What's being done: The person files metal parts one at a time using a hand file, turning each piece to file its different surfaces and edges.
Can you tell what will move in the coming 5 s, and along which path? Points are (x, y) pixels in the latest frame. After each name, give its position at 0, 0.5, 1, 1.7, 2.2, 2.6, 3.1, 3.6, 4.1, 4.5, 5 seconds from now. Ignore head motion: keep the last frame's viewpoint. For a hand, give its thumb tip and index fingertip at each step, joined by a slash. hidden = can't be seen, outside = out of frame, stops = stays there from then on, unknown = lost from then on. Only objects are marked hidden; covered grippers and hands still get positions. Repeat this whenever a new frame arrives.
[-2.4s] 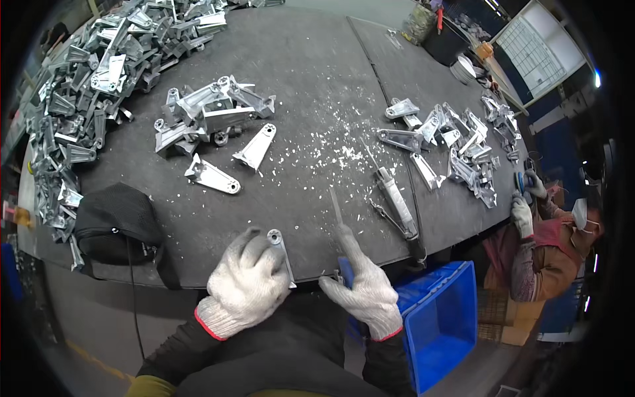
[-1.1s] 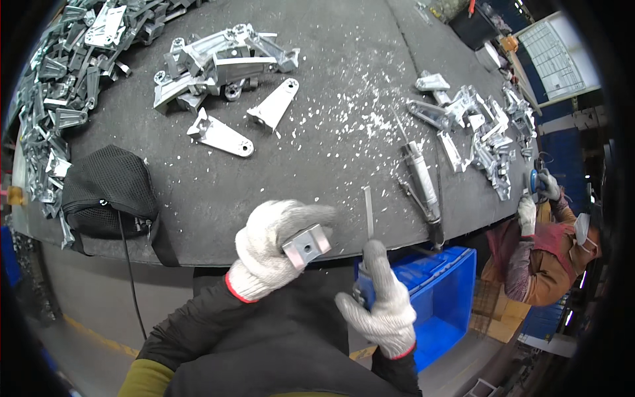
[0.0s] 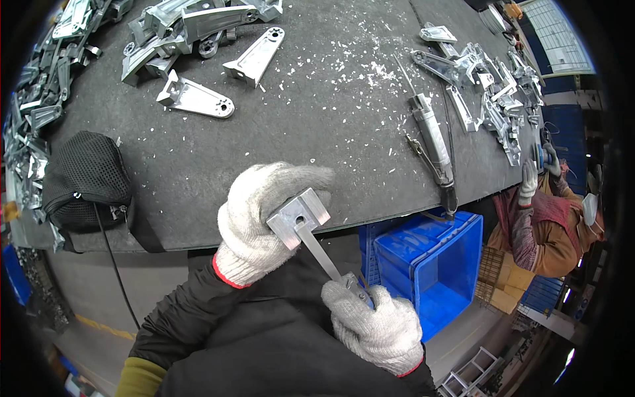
flat file with blue-grey handle: (342, 284) (341, 289) (361, 270) (371, 258) (349, 266) (351, 268) (349, 278) (376, 247) (370, 241) (364, 236) (377, 183)
silver metal bracket: (298, 216) (299, 215) (310, 208) (313, 209) (315, 218) (315, 219) (318, 219) (327, 210) (322, 205) (314, 197) (321, 124)
left hand: (319, 224)/(304, 167) (318, 248)/(305, 165) (321, 203)/(320, 170) (307, 199)/(321, 166) (311, 214)/(319, 175) (315, 219)/(315, 171) (327, 220)/(327, 184) (325, 199)/(335, 170) (324, 199)/(334, 164) (317, 193)/(337, 162) (314, 132)/(330, 87)
right hand: (340, 314)/(330, 290) (347, 339)/(330, 290) (353, 296)/(336, 272) (353, 296)/(354, 268) (336, 315)/(333, 275) (346, 306)/(334, 276) (349, 332)/(337, 279) (374, 290)/(361, 262) (363, 283)/(340, 252) (373, 281)/(354, 247) (356, 236)/(372, 173)

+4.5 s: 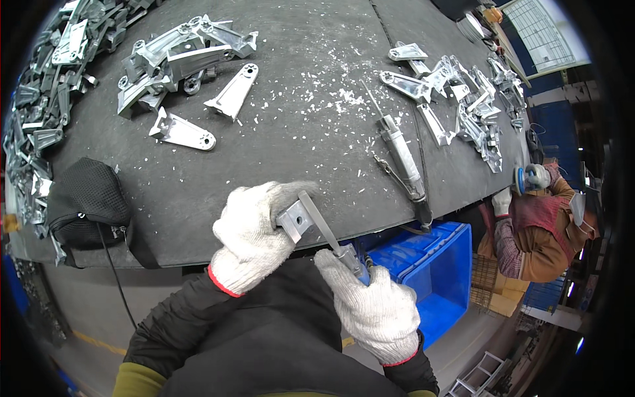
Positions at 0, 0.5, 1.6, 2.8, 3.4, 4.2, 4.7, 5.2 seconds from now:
flat file with blue-grey handle: (341, 253) (351, 204) (360, 195) (316, 270) (312, 270) (313, 275) (334, 263) (343, 256)
silver metal bracket: (296, 218) (299, 151) (431, 121) stops
silver metal bracket: (232, 93) (232, 93) (286, 223) (270, 224) (271, 226) (273, 228) (277, 225) (286, 220)
left hand: (294, 215)/(311, 187) (290, 161)/(302, 119) (300, 258)/(303, 241) (303, 233)/(299, 213) (301, 234)/(299, 211) (302, 236)/(299, 214) (306, 234)/(300, 210) (308, 234)/(292, 190)
right hand: (352, 294)/(331, 263) (332, 253)/(346, 195) (334, 239)/(359, 182) (314, 320)/(312, 271) (314, 323)/(306, 278) (321, 325)/(311, 274) (329, 314)/(324, 274) (354, 298)/(330, 268)

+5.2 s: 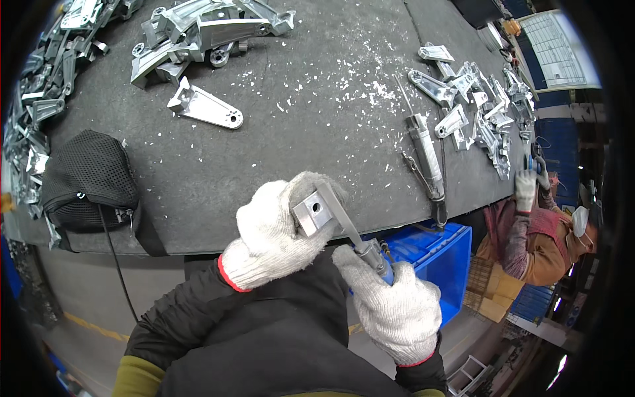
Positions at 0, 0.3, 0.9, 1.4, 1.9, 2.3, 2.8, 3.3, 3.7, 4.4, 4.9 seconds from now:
flat file with blue-grey handle: (363, 248) (364, 246) (368, 234) (359, 262) (338, 270) (341, 268) (336, 274) (329, 287) (358, 260) (349, 268) (330, 290)
silver metal bracket: (315, 209) (315, 208) (312, 200) (300, 231) (302, 226) (303, 226) (302, 227) (305, 227) (314, 219) (312, 220) (303, 221)
left hand: (329, 224)/(317, 178) (333, 224)/(325, 183) (325, 222)/(316, 171) (318, 228)/(312, 193) (310, 221)/(317, 188) (306, 222)/(310, 183) (307, 221)/(311, 182) (311, 220)/(315, 181) (323, 212)/(330, 188) (323, 217)/(334, 189) (314, 217)/(322, 185)
right hand: (371, 290)/(350, 260) (372, 287)/(349, 258) (370, 283)/(355, 241) (335, 313)/(351, 255) (335, 316)/(331, 276) (336, 313)/(330, 276) (339, 316)/(330, 279) (344, 336)/(326, 285) (359, 297)/(338, 265) (350, 320)/(343, 274) (345, 348)/(327, 288)

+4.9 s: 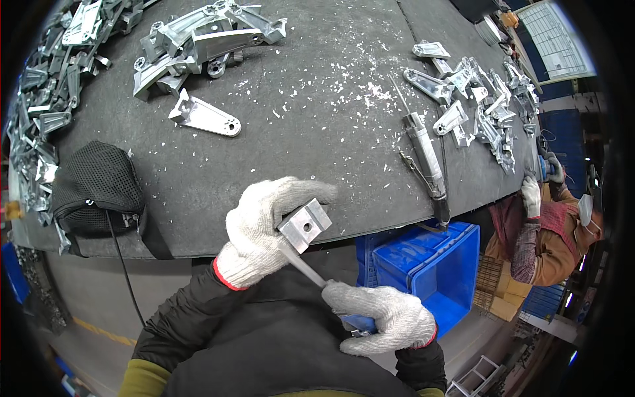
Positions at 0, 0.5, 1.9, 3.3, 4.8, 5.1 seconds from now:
flat file with blue-grey handle: (330, 292) (367, 221) (363, 205) (345, 272) (361, 259) (383, 252)
silver metal bracket: (304, 224) (387, 125) (443, 111) stops
silver metal bracket: (204, 116) (204, 116) (297, 189) (306, 235) (314, 228) (307, 217)
left hand: (312, 220)/(320, 189) (381, 153)/(397, 124) (306, 191)/(293, 151) (324, 229)/(336, 210) (327, 214)/(335, 202) (319, 236)/(320, 179)
right hand: (346, 349)/(327, 290) (338, 258)/(367, 196) (334, 253)/(367, 191) (348, 314)/(331, 280) (377, 291)/(358, 268) (361, 297)/(368, 252)

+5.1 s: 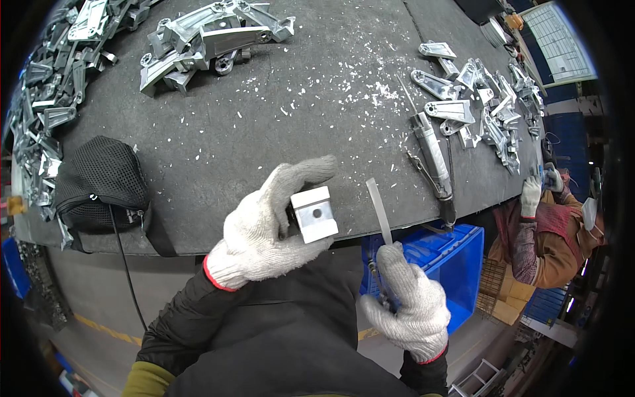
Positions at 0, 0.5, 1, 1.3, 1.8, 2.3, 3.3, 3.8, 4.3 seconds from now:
flat file with blue-grey handle: (389, 250) (363, 263) (344, 266) (346, 265) (345, 268) (336, 269) (371, 240) (372, 237) (373, 203)
silver metal bracket: (314, 213) (313, 226) (311, 216) (312, 217) (312, 215) (311, 216) (322, 203) (322, 201) (296, 151)
left hand: (325, 233)/(327, 175) (323, 247)/(316, 200) (341, 229)/(331, 179) (338, 228)/(329, 180) (338, 225)/(330, 178) (339, 227)/(330, 178) (340, 216)/(342, 167) (341, 215)/(344, 171) (332, 161)/(320, 118)
right hand: (367, 296)/(375, 250) (343, 313)/(357, 260) (337, 314)/(337, 270) (337, 314)/(338, 269) (343, 304)/(336, 273) (340, 335)/(336, 265) (378, 287)/(357, 256) (379, 282)/(355, 250) (355, 254)/(365, 193)

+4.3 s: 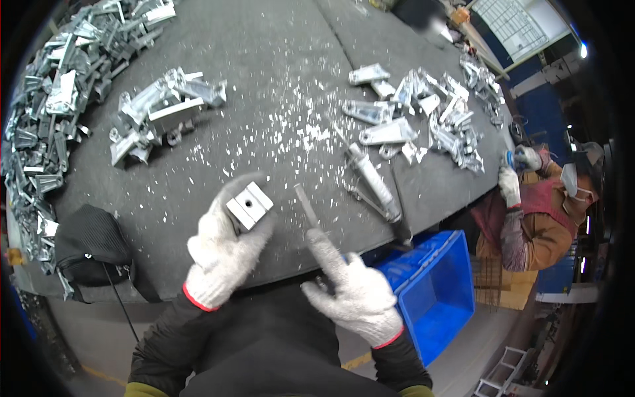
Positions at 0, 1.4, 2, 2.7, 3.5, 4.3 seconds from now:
flat file with blue-grey handle: (321, 241) (320, 223) (318, 256) (295, 287) (291, 293) (320, 273)
silver metal bracket: (248, 205) (364, 110) stops
silver metal bracket: (176, 114) (225, 222) (255, 253) (257, 255) (259, 256) (270, 247)
left hand: (273, 212)/(259, 177) (211, 233)/(223, 199) (283, 257)/(274, 222) (286, 261)/(279, 243) (286, 260)/(282, 244) (290, 253)/(288, 236)
right hand: (312, 287)/(312, 234) (306, 272)/(318, 216) (306, 304)/(319, 244) (304, 335)/(291, 293) (306, 340)/(288, 288) (334, 308)/(304, 277)

